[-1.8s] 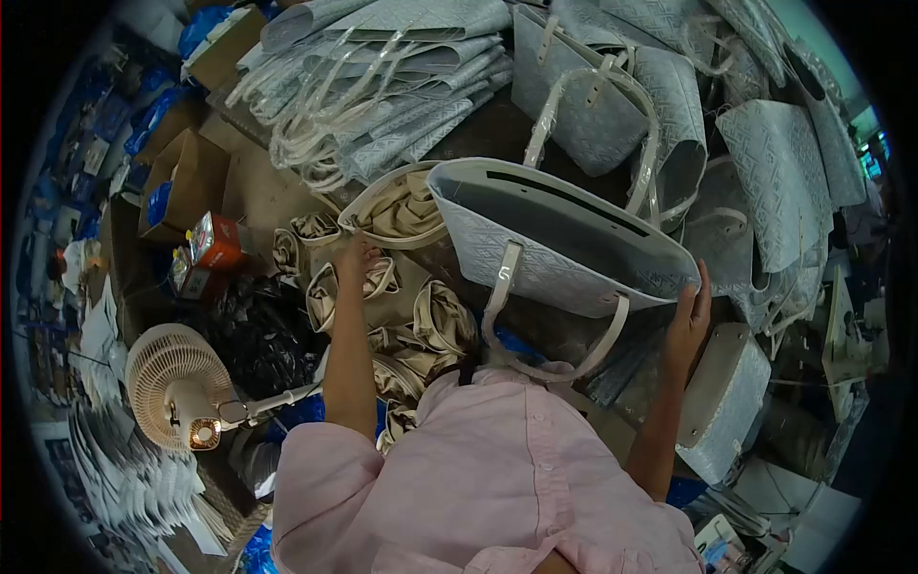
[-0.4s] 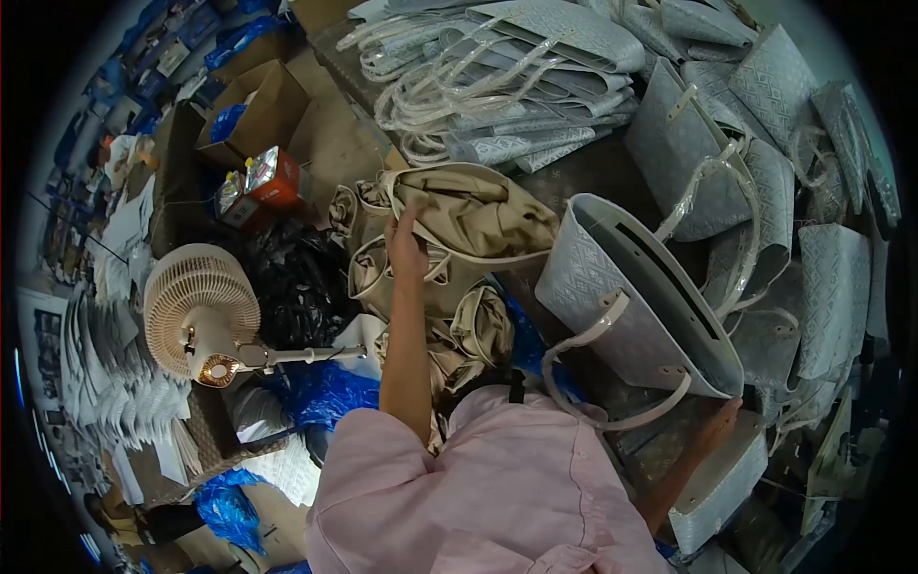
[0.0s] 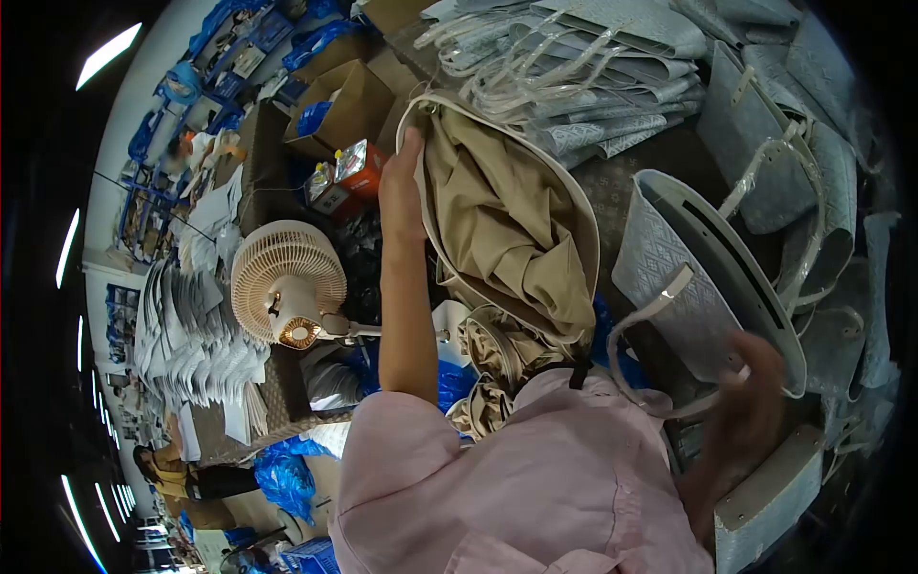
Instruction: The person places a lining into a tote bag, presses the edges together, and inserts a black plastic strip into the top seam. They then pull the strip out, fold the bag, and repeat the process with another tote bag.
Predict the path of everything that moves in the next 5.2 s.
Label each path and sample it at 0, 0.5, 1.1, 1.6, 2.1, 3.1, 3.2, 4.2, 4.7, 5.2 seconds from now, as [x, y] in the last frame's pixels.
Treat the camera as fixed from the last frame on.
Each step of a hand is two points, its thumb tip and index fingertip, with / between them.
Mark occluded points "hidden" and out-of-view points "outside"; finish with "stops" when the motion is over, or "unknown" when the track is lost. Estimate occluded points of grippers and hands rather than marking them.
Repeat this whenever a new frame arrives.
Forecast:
grey patterned tote bag: [696, 294] [696, 294] [696, 294] [702, 297] [684, 335] [675, 297] [669, 296] [662, 300] stops
beige lining with cream trim: [502, 222] [625, 202] [769, 243] [839, 214] [738, 291] [728, 291] [720, 286] [706, 291] [706, 294] [713, 300]
left hand: [413, 131]/[437, 115] [577, 233]/[541, 121] [818, 198]/[797, 129] [667, 209]/[641, 162] [642, 211]/[635, 171] [639, 201]/[642, 187] [639, 201]/[641, 185] [636, 201]/[641, 191] [632, 205]/[640, 200] [644, 212]/[644, 208]
right hand: [714, 374]/[741, 336] [657, 228]/[672, 163] [817, 266]/[829, 215] [836, 262]/[843, 232] [766, 315]/[758, 291] [711, 247]/[716, 241] [699, 232]/[706, 228] [687, 243]/[700, 243] [695, 247]/[696, 243] [681, 250]/[691, 251]

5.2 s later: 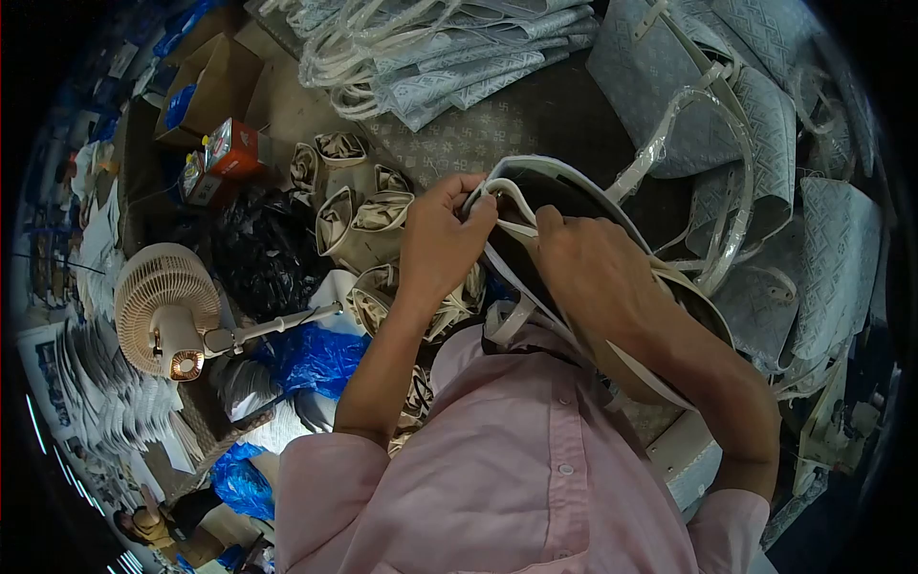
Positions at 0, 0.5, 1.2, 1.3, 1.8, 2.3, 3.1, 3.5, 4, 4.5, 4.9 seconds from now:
grey patterned tote bag: [531, 290] [532, 300] [565, 308] [566, 302] [565, 304] [566, 314] [534, 294] [530, 295] [541, 299] [549, 297] [588, 314]
beige lining with cream trim: [595, 294] [607, 299] [634, 286] [633, 278] [627, 281] [643, 284] [624, 276] [623, 273] [632, 272] [642, 275] [656, 282]
left hand: [490, 195]/[494, 185] [476, 173]/[469, 163] [490, 169]/[488, 164] [490, 168]/[488, 161] [487, 167]/[485, 162] [480, 168]/[478, 166] [478, 175]/[477, 164] [479, 177]/[481, 167] [488, 175]/[491, 164] [498, 173]/[501, 161] [506, 162]/[508, 156]
right hand: [544, 243]/[560, 241] [535, 231]/[589, 133] [855, 249]/[721, 180] [842, 251]/[717, 195] [806, 239]/[718, 219] [766, 299]/[822, 220] [561, 188]/[500, 153] [596, 203]/[540, 186] [670, 184]/[627, 150] [555, 149]/[517, 82] [845, 231]/[850, 189]

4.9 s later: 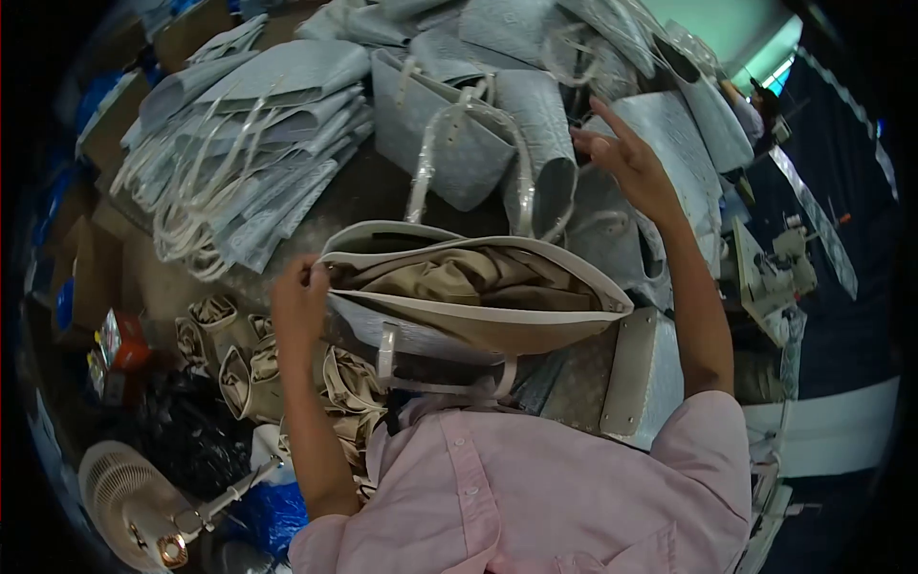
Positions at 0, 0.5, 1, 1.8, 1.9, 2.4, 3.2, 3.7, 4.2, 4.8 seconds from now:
grey patterned tote bag: [438, 344] [396, 357] [379, 339] [402, 336] [407, 331] [379, 348] [421, 352] [416, 346] [408, 332] [425, 338]
beige lining with cream trim: [476, 290] [440, 323] [445, 317] [458, 295] [467, 292] [439, 316] [478, 312] [476, 306] [469, 296] [481, 300]
left hand: [318, 267]/[320, 261] [315, 220]/[319, 219] [319, 222]/[318, 223] [319, 213]/[322, 210] [326, 210]/[330, 211] [322, 211]/[324, 212] [343, 224]/[343, 224] [351, 222]/[351, 219] [349, 217]/[355, 216] [359, 220]/[362, 218]
right hand: [599, 138]/[594, 104] [591, 368]/[591, 316] [542, 294]/[502, 273] [501, 271]/[469, 265] [529, 276]/[507, 267] [510, 305]/[496, 292] [615, 275]/[609, 248] [413, 207]/[406, 190] [400, 218]/[382, 207] [401, 212]/[385, 194]

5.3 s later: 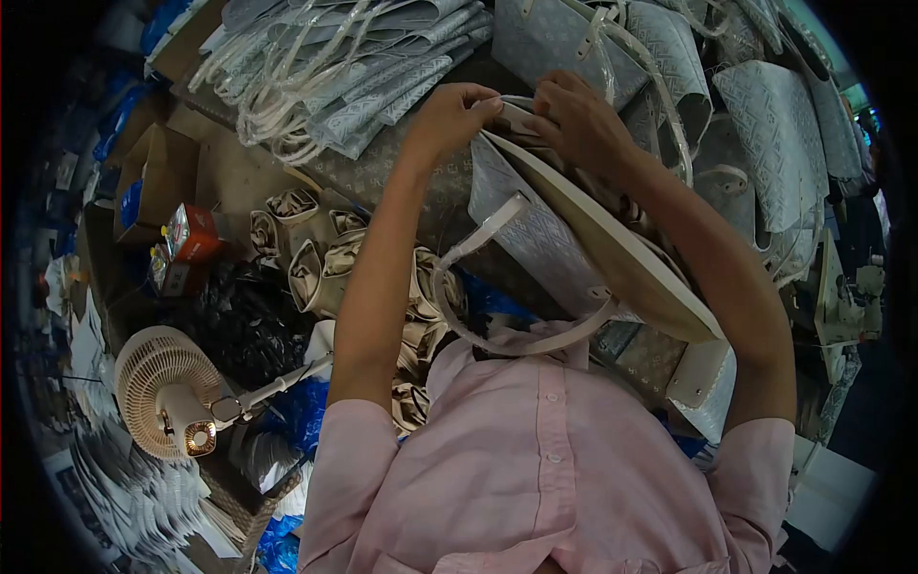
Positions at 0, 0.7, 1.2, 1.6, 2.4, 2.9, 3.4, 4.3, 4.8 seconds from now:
grey patterned tote bag: [538, 247] [539, 248] [539, 247] [537, 243] [556, 263] [531, 252] [527, 256] [514, 214] [541, 215]
beige lining with cream trim: [602, 230] [598, 230] [601, 230] [600, 218] [601, 223] [607, 241] [600, 246] [520, 178] [588, 196]
left hand: [497, 102]/[499, 98] [497, 106]/[494, 105] [503, 106]/[501, 102] [492, 102]/[487, 100] [488, 137]/[473, 127] [483, 142]/[470, 142] [481, 133]/[470, 137] [319, 246]/[353, 213] [563, 328]/[525, 276]
right hand: [532, 123]/[546, 109] [529, 111]/[537, 100] [530, 107]/[538, 97] [501, 108]/[473, 56] [494, 110]/[454, 72] [499, 117]/[468, 93] [521, 100]/[494, 56] [668, 152]/[632, 129] [624, 65]/[592, 75]

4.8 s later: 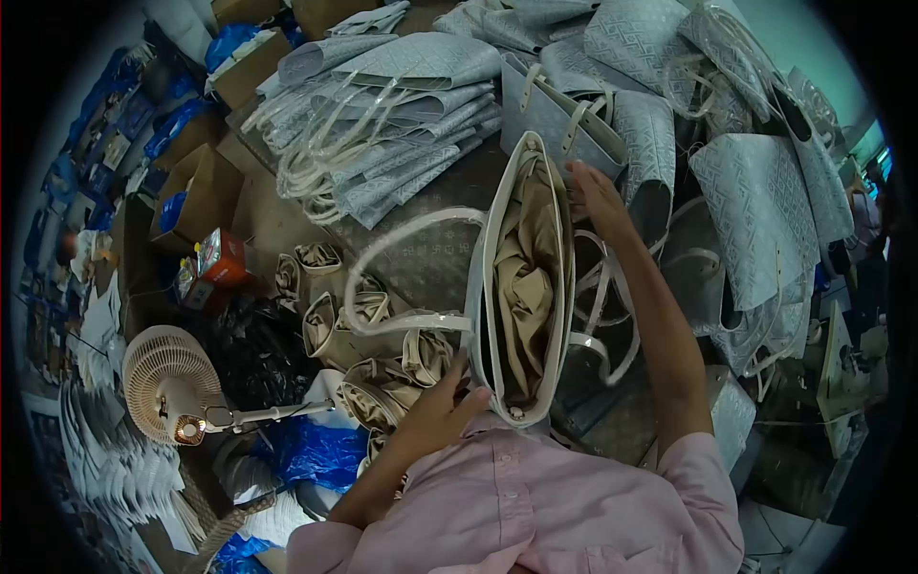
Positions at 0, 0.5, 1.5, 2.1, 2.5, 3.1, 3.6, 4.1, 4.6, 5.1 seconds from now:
grey patterned tote bag: [485, 294] [459, 269] [457, 263] [464, 256] [468, 261] [463, 267] [458, 258] [468, 259] [462, 257] [459, 260]
beige lining with cream trim: [528, 280] [502, 267] [509, 258] [513, 264] [516, 269] [509, 274] [504, 263] [517, 264] [508, 263] [503, 263]
left hand: [484, 386]/[468, 343] [414, 285]/[422, 282] [494, 159]/[508, 159] [509, 162]/[530, 145] [508, 159]/[530, 141] [511, 164]/[531, 155] [503, 156]/[519, 144] [513, 166]/[523, 148] [502, 166]/[514, 162] [499, 158]/[522, 145]
right hand: [578, 161]/[555, 171] [507, 160]/[526, 126] [514, 155]/[519, 138] [516, 150]/[518, 138] [525, 166]/[533, 150] [524, 155]/[529, 147] [522, 166]/[530, 162] [515, 163]/[554, 146] [500, 161]/[534, 167] [504, 171]/[528, 183]

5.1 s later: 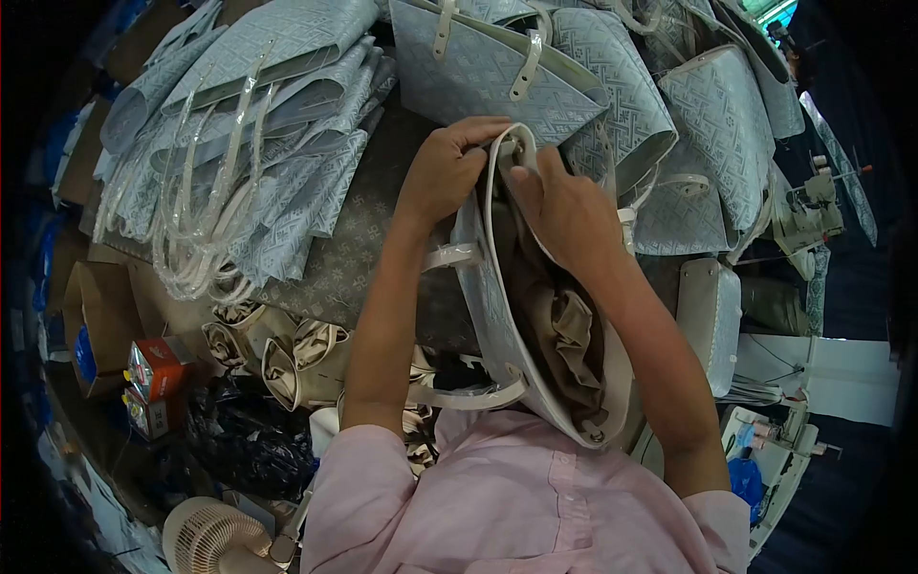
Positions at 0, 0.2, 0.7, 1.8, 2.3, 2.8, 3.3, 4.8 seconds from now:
grey patterned tote bag: [495, 316] [491, 317] [504, 315] [502, 343] [505, 323] [519, 295] [512, 296] [504, 319]
beige lining with cream trim: [556, 301] [553, 306] [567, 309] [569, 311] [573, 302] [574, 295] [572, 298] [560, 323]
left hand: [482, 149]/[505, 119] [470, 156]/[489, 131] [537, 160]/[506, 153] [524, 182]/[507, 179] [533, 166]/[517, 164] [547, 136]/[533, 107] [535, 128]/[535, 128] [512, 139]/[513, 136]
right hand: [514, 175]/[545, 180] [511, 203]/[536, 198] [532, 199]/[541, 192] [556, 194]/[557, 192] [556, 178]/[565, 181] [559, 166]/[560, 169] [557, 172]/[561, 173] [563, 200]/[574, 202]

